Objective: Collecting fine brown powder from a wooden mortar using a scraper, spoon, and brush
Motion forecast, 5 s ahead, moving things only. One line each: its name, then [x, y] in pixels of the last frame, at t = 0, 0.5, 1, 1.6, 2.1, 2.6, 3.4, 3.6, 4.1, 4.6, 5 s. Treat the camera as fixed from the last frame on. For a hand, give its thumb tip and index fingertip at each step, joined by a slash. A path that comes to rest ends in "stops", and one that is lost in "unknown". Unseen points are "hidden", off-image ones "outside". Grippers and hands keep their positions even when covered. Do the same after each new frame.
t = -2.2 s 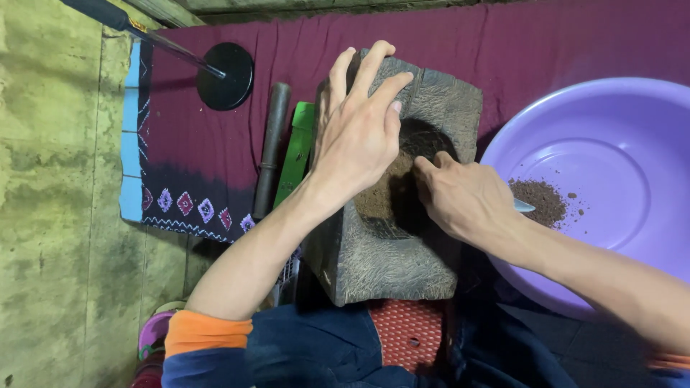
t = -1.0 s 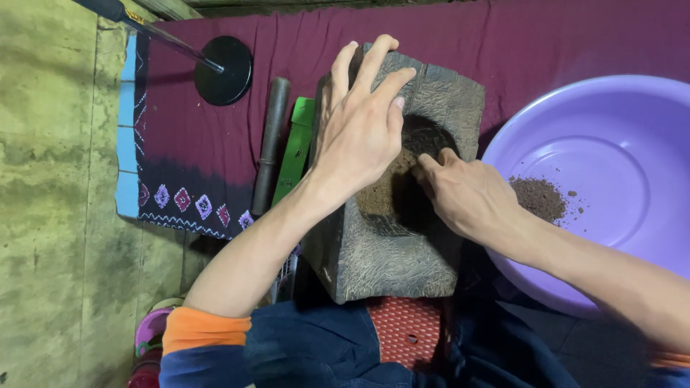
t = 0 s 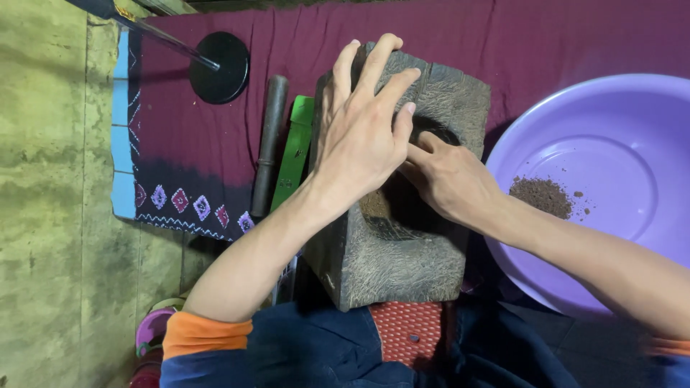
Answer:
wooden block mortar: [401, 178] [404, 175] [404, 179] [403, 184] [407, 184] [404, 203] stops
metal spoon: [414, 157] [414, 154] [415, 151] [424, 162] [432, 172] [447, 167] [442, 159] [433, 161] [441, 160] [593, 256] outside
left hand: [406, 110]/[414, 77] [407, 109]/[415, 77] [406, 107]/[417, 77] [403, 108]/[415, 77] [407, 109]/[415, 79] [451, 178]/[459, 148] [384, 130]/[357, 166] [310, 103]/[298, 125] [289, 123]/[295, 127] [502, 270]/[452, 274] [668, 346]/[669, 331]
right hand: [406, 167]/[402, 154] [406, 162]/[404, 140] [413, 173]/[423, 162] [395, 172]/[401, 152] [444, 188]/[437, 177] [454, 174]/[464, 166] [467, 170]/[469, 161] [459, 173]/[461, 163] [468, 174]/[469, 168] [607, 273]/[583, 273] outside

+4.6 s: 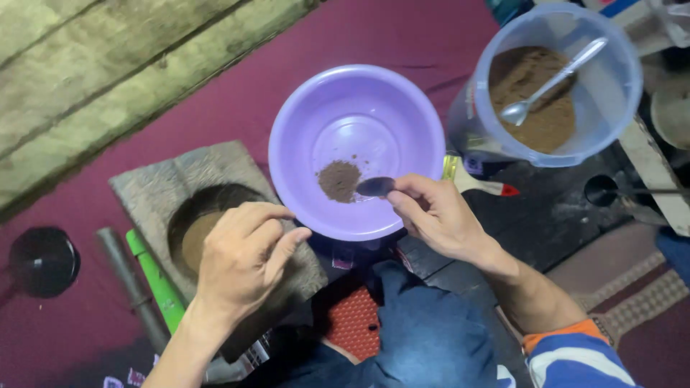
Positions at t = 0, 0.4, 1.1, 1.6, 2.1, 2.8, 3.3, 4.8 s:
metal spoon: [382, 188] [524, 185] [608, 230] [652, 267] [350, 142] [244, 160] [227, 165] [258, 192]
paintbrush with red-tipped handle: [468, 180] [468, 180] [509, 194] [539, 225] [200, 92] [150, 145] [180, 136] [202, 98]
left hand: [305, 228]/[280, 247] [467, 223]/[466, 213] [522, 200]/[521, 194] [566, 248]/[555, 219] [203, 97]/[188, 73] [130, 148]/[124, 142] [174, 144]/[166, 124] [199, 96]/[187, 73]
right hand: [394, 195]/[383, 202] [537, 191]/[523, 196] [608, 231]/[580, 235] [642, 256]/[616, 255] [369, 150]/[355, 143] [273, 168]/[252, 153] [250, 176]/[225, 163] [281, 199]/[262, 187]

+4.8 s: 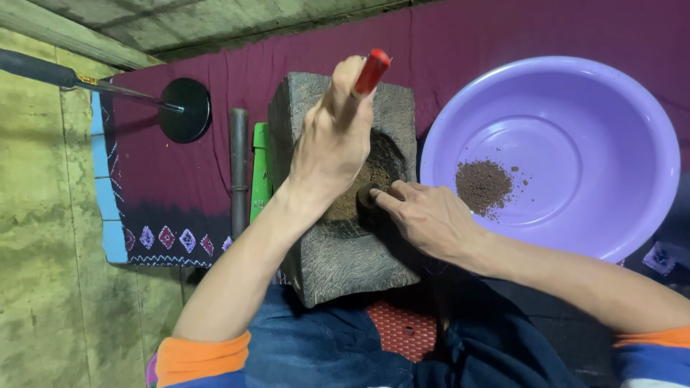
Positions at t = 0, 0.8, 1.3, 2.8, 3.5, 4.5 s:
metal spoon: [368, 196] [370, 189] [370, 191] [374, 202] [371, 209] [391, 176]
paintbrush with red-tipped handle: [356, 95] [347, 75] [368, 123] [374, 141] [382, 156] [378, 273]
left hand: [364, 97]/[366, 72] [363, 75]/[353, 42] [371, 130]/[366, 99] [383, 145]/[377, 109] [371, 169]/[389, 137] [377, 279]/[387, 252]
right hand: [389, 210]/[373, 192] [388, 201]/[377, 186] [387, 205]/[377, 188] [396, 210]/[383, 209] [392, 218]/[377, 208] [408, 187]/[400, 177]

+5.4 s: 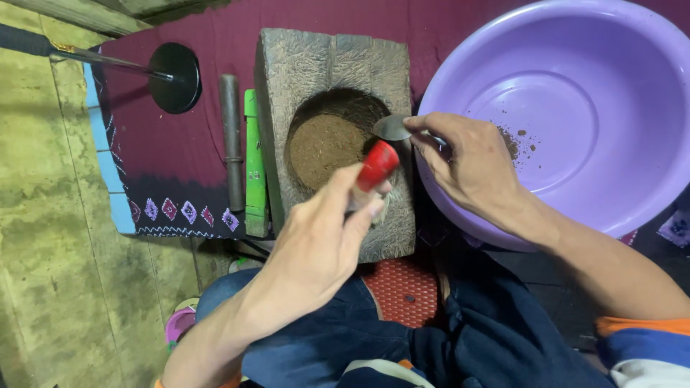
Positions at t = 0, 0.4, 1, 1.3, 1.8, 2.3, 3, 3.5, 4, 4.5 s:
metal spoon: [397, 128] [396, 124] [401, 126] [395, 129] [361, 131] [348, 124] [358, 135] [333, 112] [326, 118] hidden
paintbrush with red-tipped handle: [369, 192] [403, 204] [378, 184] [312, 159] [264, 98] [248, 37] [249, 39] [250, 41] [250, 41] [258, 39]
left hand: [376, 206]/[378, 169] [409, 220]/[408, 213] [387, 181]/[398, 153] [316, 157]/[319, 152] [263, 103]/[253, 92] [239, 35]/[228, 24] [272, 36]/[220, 27] [275, 36]/[222, 22] [277, 37]/[217, 16] [278, 40]/[222, 23]
right hand: [414, 140]/[407, 125] [410, 134]/[405, 120] [417, 133]/[410, 126] [414, 138]/[408, 133] [391, 148]/[367, 126] [378, 141]/[354, 117] [399, 154]/[365, 126] [363, 113]/[367, 114] [346, 128]/[346, 118] [383, 141]/[371, 126]

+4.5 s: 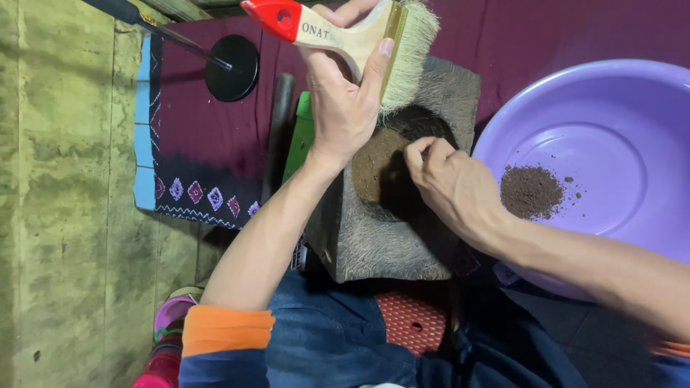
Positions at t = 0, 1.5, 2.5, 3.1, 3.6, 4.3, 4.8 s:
wooden block mortar: [397, 166] [397, 166] [398, 165] [398, 164] [398, 164] [397, 164] [365, 162]
metal spoon: hidden [525, 93] [448, 150] [439, 230] [428, 201] [474, 196] [438, 174]
paintbrush with red-tipped handle: [364, 41] [428, 52] [427, 145] [399, 204] [390, 176] [421, 179] [393, 164]
left hand: [384, 45]/[337, 20] [430, 73]/[423, 33] [363, 74]/[350, 35] [358, 76]/[350, 38] [360, 75]/[352, 39] [375, 101]/[355, 40] [316, 94]/[306, 44]
right hand: [440, 160]/[431, 143] [480, 120]/[500, 129] [451, 189]/[478, 188] [445, 241]/[425, 229] [418, 218]/[412, 207] [464, 218]/[458, 219] [415, 190]/[433, 207]

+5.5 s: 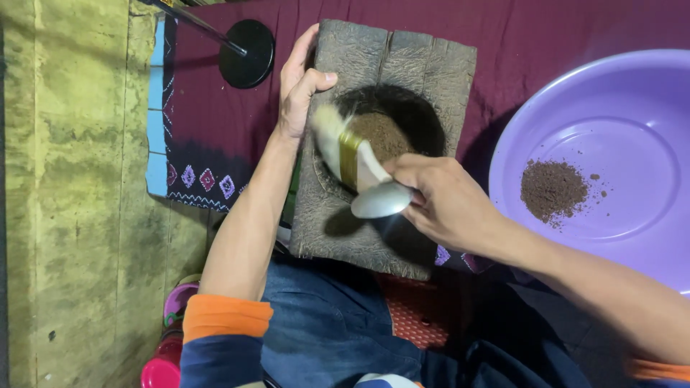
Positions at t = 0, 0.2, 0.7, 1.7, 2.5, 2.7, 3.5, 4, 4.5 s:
wooden block mortar: [379, 147] [371, 147] [368, 146] [365, 145] [369, 147] [371, 144] [369, 144] [365, 147] [392, 153]
metal spoon: [384, 200] [413, 191] [396, 202] [368, 198] [385, 190] [402, 205] [391, 245] [502, 149] [523, 148]
paintbrush with red-tipped handle: [358, 162] [381, 162] [370, 164] [344, 169] [363, 162] [365, 177] [351, 207] [461, 99] [483, 114]
left hand: [328, 77]/[322, 26] [318, 76]/[317, 28] [318, 77]/[306, 11] [317, 74]/[304, 11] [316, 77]/[309, 13] [318, 77]/[311, 13] [316, 77]/[309, 15] [323, 76]/[311, 14] [378, 82]/[362, 12]
right hand: [409, 202]/[398, 199] [423, 197]/[403, 183] [411, 207]/[399, 196] [388, 203]/[388, 209] [419, 196]/[420, 195] [405, 215]/[392, 206] [413, 243]/[413, 244] [516, 172]/[483, 143] [500, 160]/[551, 180]

